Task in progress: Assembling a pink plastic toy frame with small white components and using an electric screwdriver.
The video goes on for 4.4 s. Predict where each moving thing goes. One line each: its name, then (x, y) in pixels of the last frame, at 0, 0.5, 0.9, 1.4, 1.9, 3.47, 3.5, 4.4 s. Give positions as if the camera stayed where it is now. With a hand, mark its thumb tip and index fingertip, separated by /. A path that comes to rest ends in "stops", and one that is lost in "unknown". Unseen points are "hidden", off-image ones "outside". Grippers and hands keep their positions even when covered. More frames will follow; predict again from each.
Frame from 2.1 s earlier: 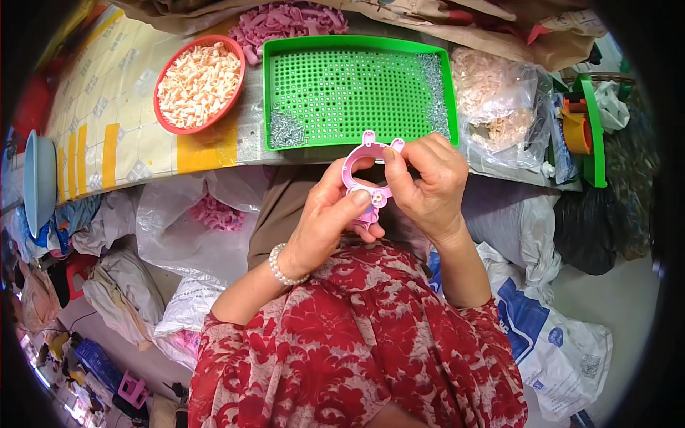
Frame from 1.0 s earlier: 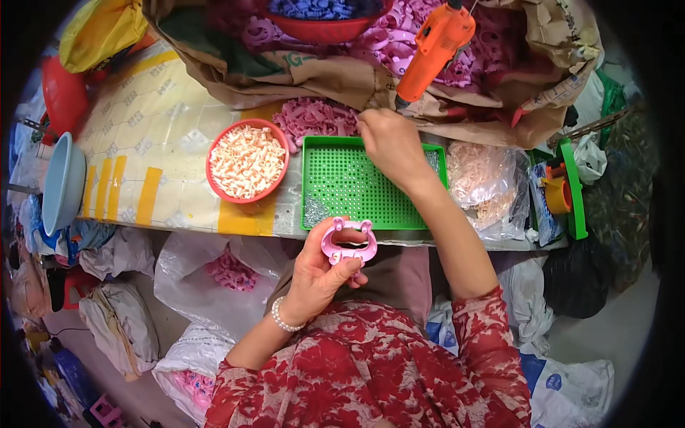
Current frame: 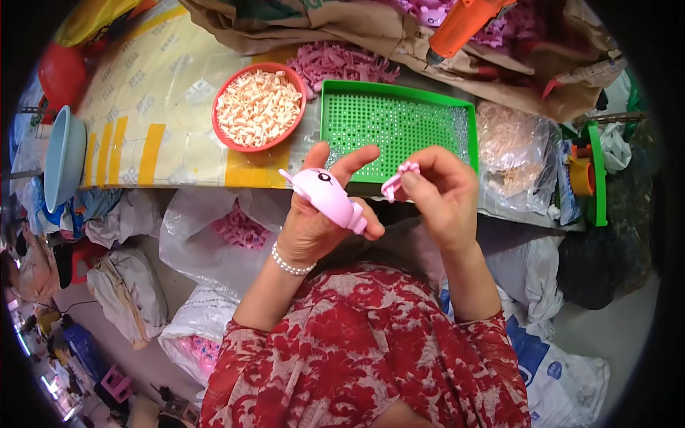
pink plastic toy frame: (325, 197) (323, 226) (327, 229) (335, 225) (351, 219) (359, 206) (359, 206) (379, 198)
small pink toy arm: (399, 182) (382, 213) (380, 234) (386, 239) (386, 220) (388, 222) (388, 222) (405, 194)
left hand: (331, 214)/(320, 134) (319, 186)/(342, 151) (323, 216)/(328, 161) (339, 213)/(343, 153) (353, 236)/(356, 159) (345, 223)/(352, 155) (346, 222)/(351, 155) (383, 207)/(366, 151)
right hand: (406, 175)/(403, 173) (387, 212)/(388, 207) (376, 233)/(390, 221) (383, 243)/(391, 226) (390, 243)/(391, 230) (387, 237)/(387, 235) (388, 236)/(387, 235) (400, 205)/(396, 208)

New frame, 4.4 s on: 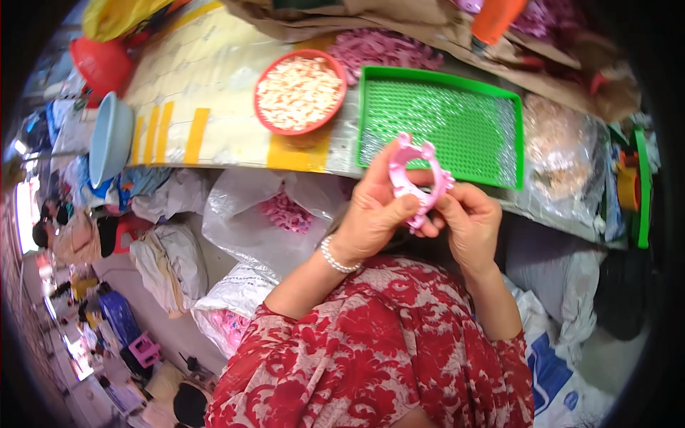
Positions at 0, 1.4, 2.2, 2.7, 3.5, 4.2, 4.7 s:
pink plastic toy frame: (417, 186) (408, 180) (393, 183) (377, 174) (378, 182) (382, 179) (387, 180)
small pink toy arm: (445, 184) (422, 173) hidden hidden hidden hidden hidden
orange electric screwdriver: (498, 15) (498, 15) (498, 15) (507, 4) (509, 67) (503, 75) (512, 82)
left hand: (419, 195)/(407, 137) (420, 199)/(407, 150) (404, 203)/(387, 159) (391, 193)/(373, 152) (397, 213)/(371, 160) (400, 212)/(374, 157) (404, 211)/(380, 159)
right hand: (439, 196)/(435, 198) (411, 223)/(424, 145) (504, 11)/outside (499, 30)/(509, 14) (493, 65)/(481, 52) (500, 75)/(477, 60) (518, 78)/(483, 61)

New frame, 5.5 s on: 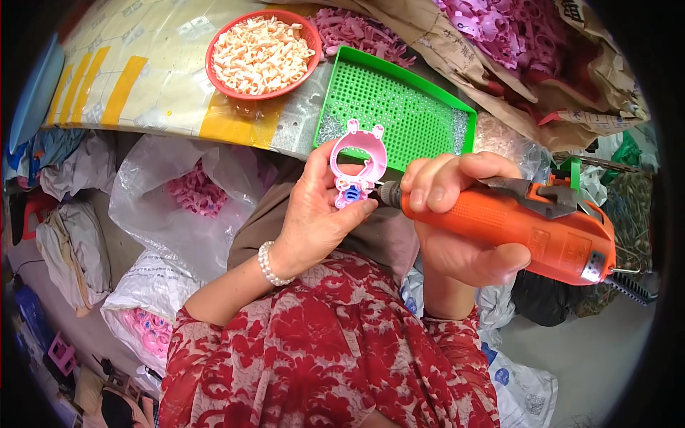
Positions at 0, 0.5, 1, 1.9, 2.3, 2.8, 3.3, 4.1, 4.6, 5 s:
pink plastic toy frame: (358, 169) (358, 169) (360, 166) (363, 159) (360, 167) (356, 178) (358, 170) (350, 177) (334, 227) (316, 235)
small pink toy arm: hidden hidden hidden hidden hidden hidden hidden hidden (376, 242) (354, 258)
orange electric screwdriver: (508, 225) (499, 218) (491, 244) (546, 196) (529, 71) (525, 49) (522, 31) stops
small pink toy arm: hidden hidden hidden hidden hidden hidden hidden (404, 39) (382, 177) (367, 208)
left hand: (372, 203)/(351, 143) (374, 203)/(352, 142) (379, 200)/(354, 140) (369, 193)/(354, 147) (348, 180)/(351, 156) (346, 189)/(345, 169) (344, 185)/(349, 158) (329, 192)/(330, 167) (311, 211)/(356, 195) (331, 209)/(343, 207)
right hand: (526, 300)/(480, 159) (526, 260)/(461, 146) (512, 275)/(452, 148) (578, 227)/(521, 120) (511, 59)/(498, 47) (491, 44)/(486, 34) (405, 59)/(406, 59) (403, 47)/(408, 45) (388, 191)/(386, 173) (372, 226)/(376, 205)

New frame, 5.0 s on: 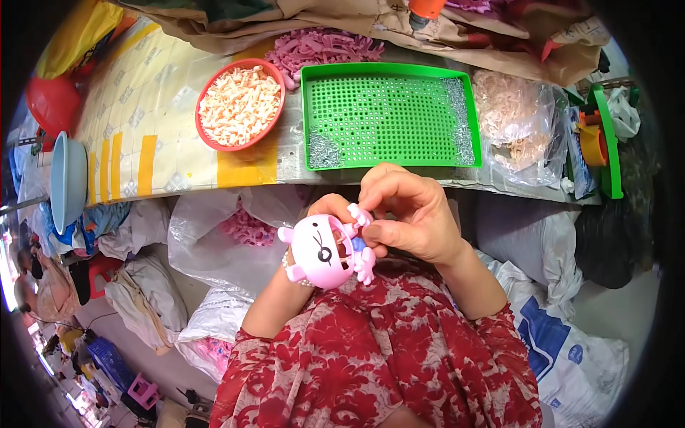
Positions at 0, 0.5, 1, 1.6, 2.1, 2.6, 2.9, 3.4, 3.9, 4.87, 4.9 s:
pink plastic toy frame: (324, 251) (330, 247) (361, 215) (372, 200) (370, 200) (366, 199) (359, 194) (355, 195) (382, 203) (390, 204) (390, 203)
small pink toy arm: (365, 265) (368, 265) (397, 211) hidden hidden hidden hidden hidden hidden hidden hidden
orange electric screwdriver: (427, 6) (427, 6) (427, 6) (427, 6) (427, 6) (427, 6) (427, 6) outside (459, 33) (459, 56) (461, 56)
small pink toy arm: (360, 217) (360, 219) (365, 184) hidden hidden hidden hidden hidden hidden hidden hidden
left hand: (332, 224)/(344, 220) (337, 225)/(349, 221) (350, 227)/(362, 186) (362, 214)/(355, 172) (369, 221)/(359, 174) (365, 217)/(352, 171) (352, 216)/(339, 171) (344, 216)/(336, 174) (367, 221)/(359, 177) (375, 219)/(369, 179) (375, 219)/(370, 180)
right hand: (369, 233)/(368, 212) (371, 247)/(376, 222) (377, 212)/(374, 198) (388, 238)/(421, 166) (374, 229)/(368, 162) (364, 234)/(358, 156) (359, 235)/(364, 141) outside (436, 40)/(423, 27) (455, 58)/(421, 46) (457, 59)/(421, 46)

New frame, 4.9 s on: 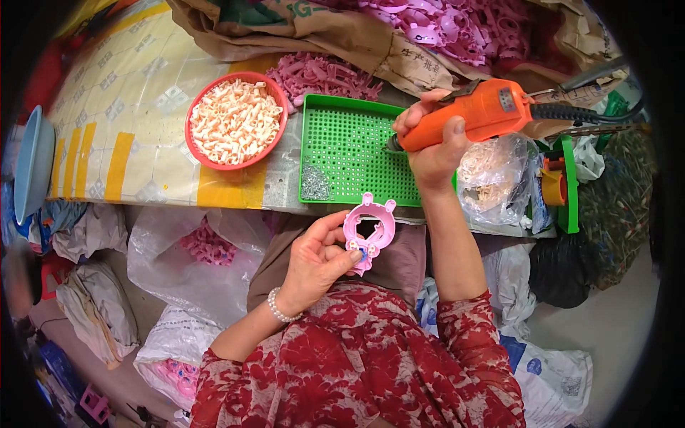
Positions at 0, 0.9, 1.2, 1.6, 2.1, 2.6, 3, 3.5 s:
pink plastic toy frame: (367, 235) (379, 223) (377, 224) (372, 226) (375, 230) (371, 226) (317, 242) (219, 258)
orange electric screwdriver: (466, 117) (479, 294) (471, 292) (451, 297) (460, 304) (460, 293) (508, 192) (507, 77)
left hand: (357, 251)/(352, 213) (373, 247)/(360, 208) (371, 249)/(356, 209) (368, 248)/(353, 210) (370, 253)/(357, 215) (367, 250)/(350, 211) (303, 263)/(293, 222) (202, 268)/(175, 240)
right hand: (461, 118)/(425, 96) (512, 331)/(457, 224) (502, 316)/(443, 223) (484, 309)/(419, 223) (500, 313)/(437, 224) (501, 308)/(435, 212) (521, 199)/(460, 129) (486, 68)/(467, 56)

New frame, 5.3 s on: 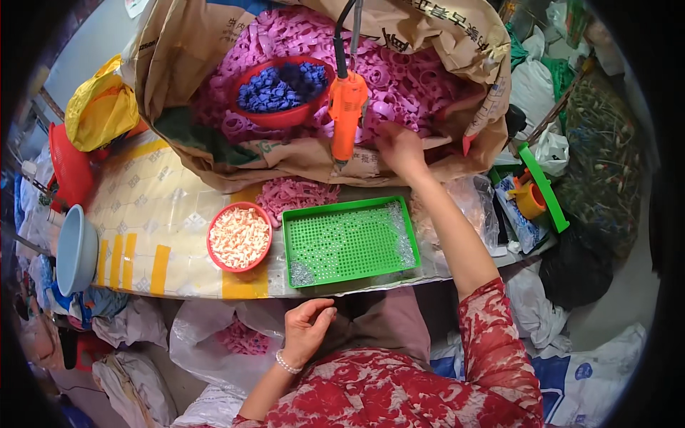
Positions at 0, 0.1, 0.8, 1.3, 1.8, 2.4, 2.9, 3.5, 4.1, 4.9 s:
pink plastic toy frame: hidden hidden (405, 166) (377, 286) (343, 278) (316, 291) (302, 297) (287, 306) (291, 306) (285, 298)
small white plastic component: hidden hidden hidden hidden hidden hidden hidden hidden (252, 230) (297, 270)
left hand: (329, 310)/(331, 303) (329, 314)/(330, 306) (345, 315)/(347, 308) (344, 287)/(357, 278) (336, 289)/(330, 279) (286, 289)/(313, 282) (277, 286)/(308, 273) (260, 296)/(290, 284) (266, 296)/(295, 286) (255, 293)/(289, 282)
right hand: (377, 136)/(380, 132) (367, 133)/(366, 127) (415, 177)/(418, 159) (377, 278)/(375, 263) (357, 270)/(354, 261) (323, 267)/(329, 268) (313, 261)/(318, 266) (256, 241)/(261, 236) (257, 231)/(253, 224) (301, 268)/(296, 267)

